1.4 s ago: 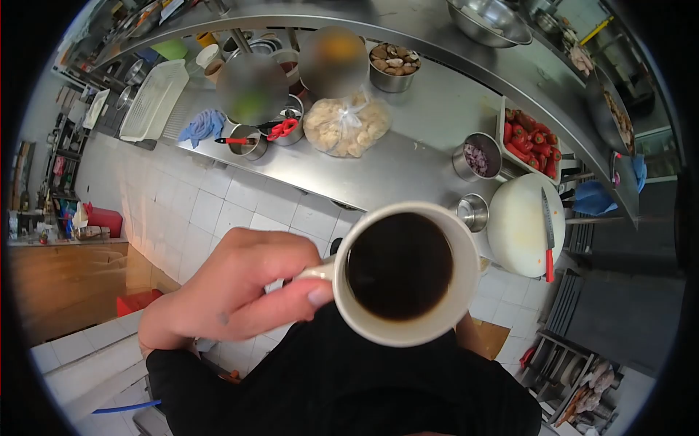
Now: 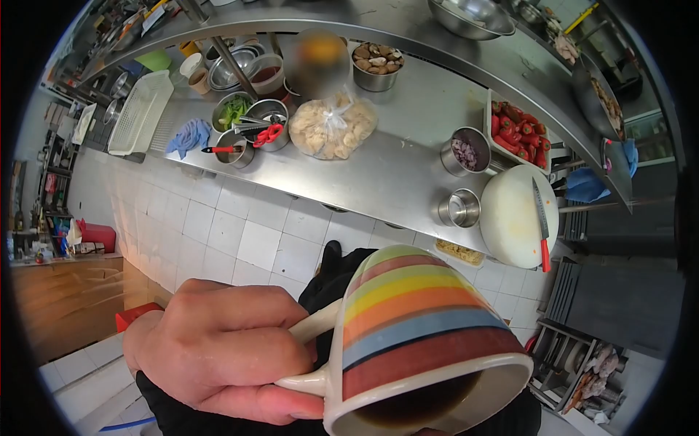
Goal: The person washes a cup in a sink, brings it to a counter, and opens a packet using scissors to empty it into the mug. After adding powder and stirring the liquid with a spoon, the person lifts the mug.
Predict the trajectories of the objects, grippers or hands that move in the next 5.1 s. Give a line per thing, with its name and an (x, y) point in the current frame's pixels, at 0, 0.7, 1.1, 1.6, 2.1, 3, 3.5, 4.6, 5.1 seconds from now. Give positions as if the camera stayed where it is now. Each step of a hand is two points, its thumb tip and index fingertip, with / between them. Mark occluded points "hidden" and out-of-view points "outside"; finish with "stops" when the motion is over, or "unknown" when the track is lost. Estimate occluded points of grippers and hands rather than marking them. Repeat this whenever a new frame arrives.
striped ceramic mug: (424, 347) (418, 338) (414, 334) (396, 299) (386, 301) (412, 334) (433, 342) (429, 334) (290, 188)
left hand: (318, 415)/(290, 370) (315, 425)/(280, 366) (309, 414)/(284, 365) (309, 332)/(288, 319) (298, 333)/(278, 315) (309, 393)/(279, 349) (334, 417)/(305, 364) (321, 424)/(302, 365) (219, 229)/(246, 245)

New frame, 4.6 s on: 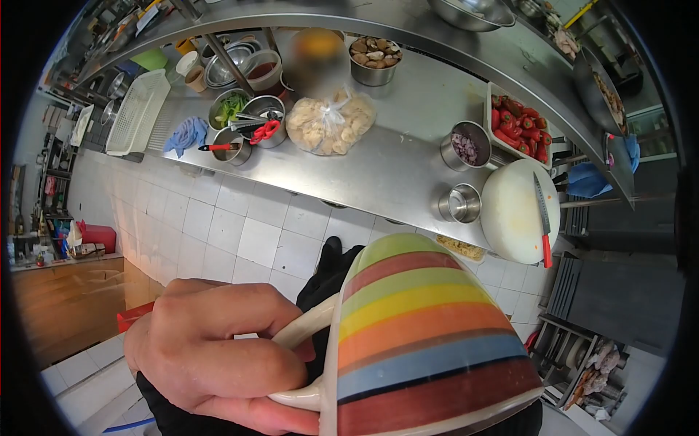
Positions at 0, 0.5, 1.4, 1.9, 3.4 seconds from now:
striped ceramic mug: (426, 340) (279, 186) (140, 22) (145, 17) hidden
left hand: (312, 432)/(294, 370) (207, 232)/(236, 246) (122, 30)/(126, 44) (127, 26)/(133, 38) (122, 70)/(130, 71)
right hand: (432, 284)/(429, 286) (434, 286)/(431, 290) (401, 296)/(401, 302) (395, 305)/(393, 304) (444, 339)/(445, 341)

